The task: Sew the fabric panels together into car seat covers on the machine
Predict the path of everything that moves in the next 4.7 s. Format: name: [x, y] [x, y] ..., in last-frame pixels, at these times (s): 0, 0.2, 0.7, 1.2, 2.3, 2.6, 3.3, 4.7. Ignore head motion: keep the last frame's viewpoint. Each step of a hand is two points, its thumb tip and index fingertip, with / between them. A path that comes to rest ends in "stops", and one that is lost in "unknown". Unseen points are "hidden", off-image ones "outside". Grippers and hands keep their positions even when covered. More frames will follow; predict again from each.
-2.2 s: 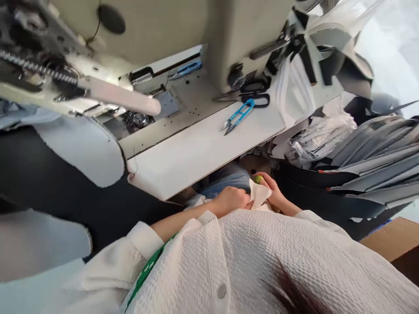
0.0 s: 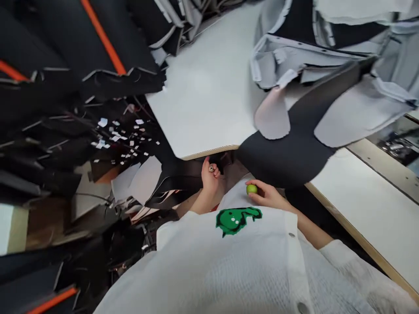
small green fruit: [251, 189] [240, 179] [214, 159] [213, 150] [213, 150] [213, 150] [213, 150] hidden
empty metal bobbin: [211, 169] [218, 160] hidden hidden hidden hidden hidden hidden
metal bobbin with thread: hidden hidden [229, 161] hidden hidden hidden hidden [288, 156]
left hand: [211, 160]/[212, 158] [218, 150]/[219, 156] [235, 175]/[235, 179] [232, 172]/[235, 179] [235, 174]/[237, 182] [235, 174]/[238, 180] [235, 174]/[237, 181] [295, 162]/[308, 171]
right hand: [250, 195]/[246, 186] [246, 188]/[247, 173] [234, 168]/[234, 159] [246, 177]/[239, 175] [232, 165]/[231, 157] [232, 165]/[231, 163] [237, 162]/[232, 154] [307, 160]/[305, 152]

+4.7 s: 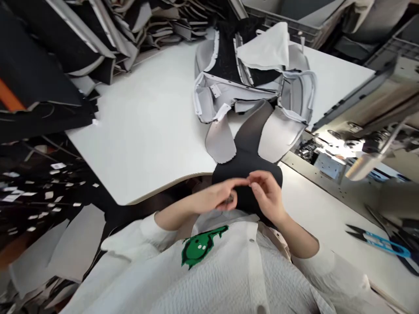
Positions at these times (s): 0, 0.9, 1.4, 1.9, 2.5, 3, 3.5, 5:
blue thread snips: [381, 242] [381, 242] [381, 242] [381, 242] [381, 242] [381, 242] [381, 242] [324, 176]
black and grey seat cover: [255, 105] [247, 106] [255, 97] stops
metal bobbin with thread: [229, 199] [329, 165] [319, 159] [313, 148] [312, 156] hidden hidden hidden
left hand: [239, 197]/[255, 195] [283, 165]/[277, 167] [311, 165]/[308, 163] [310, 152]/[303, 154] [301, 162]/[299, 154] [288, 155]/[303, 152] [290, 155]/[301, 154] [290, 149]/[284, 150]
right hand: [253, 185]/[250, 177] [324, 166]/[316, 169] [316, 166]/[312, 163] [303, 168]/[296, 168] [314, 158]/[306, 163] [315, 152]/[315, 148] [308, 159]/[308, 153] [323, 185]/[324, 178]

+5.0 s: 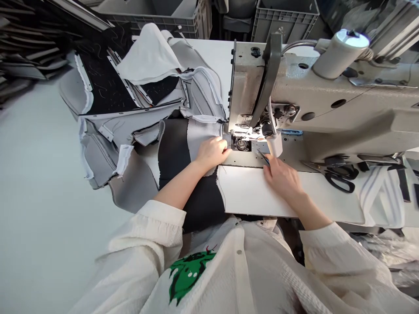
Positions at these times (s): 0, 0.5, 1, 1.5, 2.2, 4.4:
blue thread snips: [264, 158] [248, 154] [265, 159] [295, 151] hidden [297, 158]
black and grey seat cover: [157, 120] [155, 120] [157, 116] [156, 110] [155, 116] [149, 119]
left hand: [227, 149]/[224, 153] [228, 147]/[223, 151] [228, 140]/[225, 143] stops
right hand: [268, 167]/[266, 159] [256, 159]/[251, 152] [265, 163]/[261, 155] [299, 162]/[297, 148] [283, 139]/[281, 137] unknown

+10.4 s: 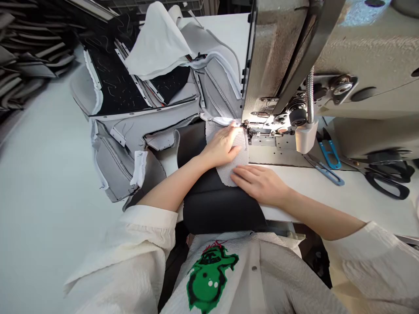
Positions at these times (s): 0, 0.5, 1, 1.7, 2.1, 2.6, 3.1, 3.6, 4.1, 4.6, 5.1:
black and grey seat cover: [174, 126] [178, 122] [181, 123] [182, 122] [184, 118] [184, 118] [181, 125] [184, 119] [186, 119] [185, 117] [186, 129]
left hand: [237, 147]/[241, 130] [239, 144]/[242, 140] [245, 157]/[246, 142] [242, 167]/[248, 143] [233, 152]/[241, 135] [236, 163]/[243, 144] [235, 161]/[245, 140] [234, 154]/[245, 141] [235, 155]/[245, 144] [233, 150]/[245, 141] [238, 150]/[247, 141]
right hand: [242, 182]/[232, 178] [245, 177]/[236, 174] [251, 181]/[238, 175] [255, 188]/[241, 187] [255, 184]/[240, 180] [253, 191]/[239, 190] [254, 185]/[241, 184] [251, 184]/[237, 182] [250, 186]/[236, 181] [249, 182]/[234, 176] [253, 182]/[235, 175]

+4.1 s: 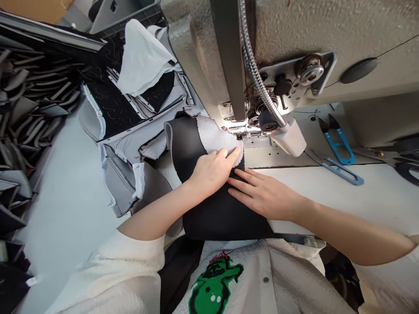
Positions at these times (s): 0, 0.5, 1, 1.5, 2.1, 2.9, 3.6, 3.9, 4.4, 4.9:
black and grey seat cover: [170, 133] [170, 130] [171, 143] [173, 143] [166, 135] [171, 130] [171, 134] stops
left hand: [225, 163]/[237, 148] [223, 157]/[237, 145] [228, 157]/[238, 145] [229, 157]/[236, 146] [234, 151]/[237, 144] [233, 158]/[236, 146] [232, 156]/[236, 148] [233, 153]/[237, 147] [230, 141]/[219, 150] [235, 149]/[238, 150]
right hand: [245, 196]/[230, 191] [244, 191]/[227, 186] [249, 190]/[228, 185] [252, 191]/[226, 185] [246, 190]/[228, 184] [244, 189]/[231, 185] [247, 181]/[232, 177] [249, 177]/[234, 172] [247, 173]/[234, 168] [245, 171]/[233, 164]

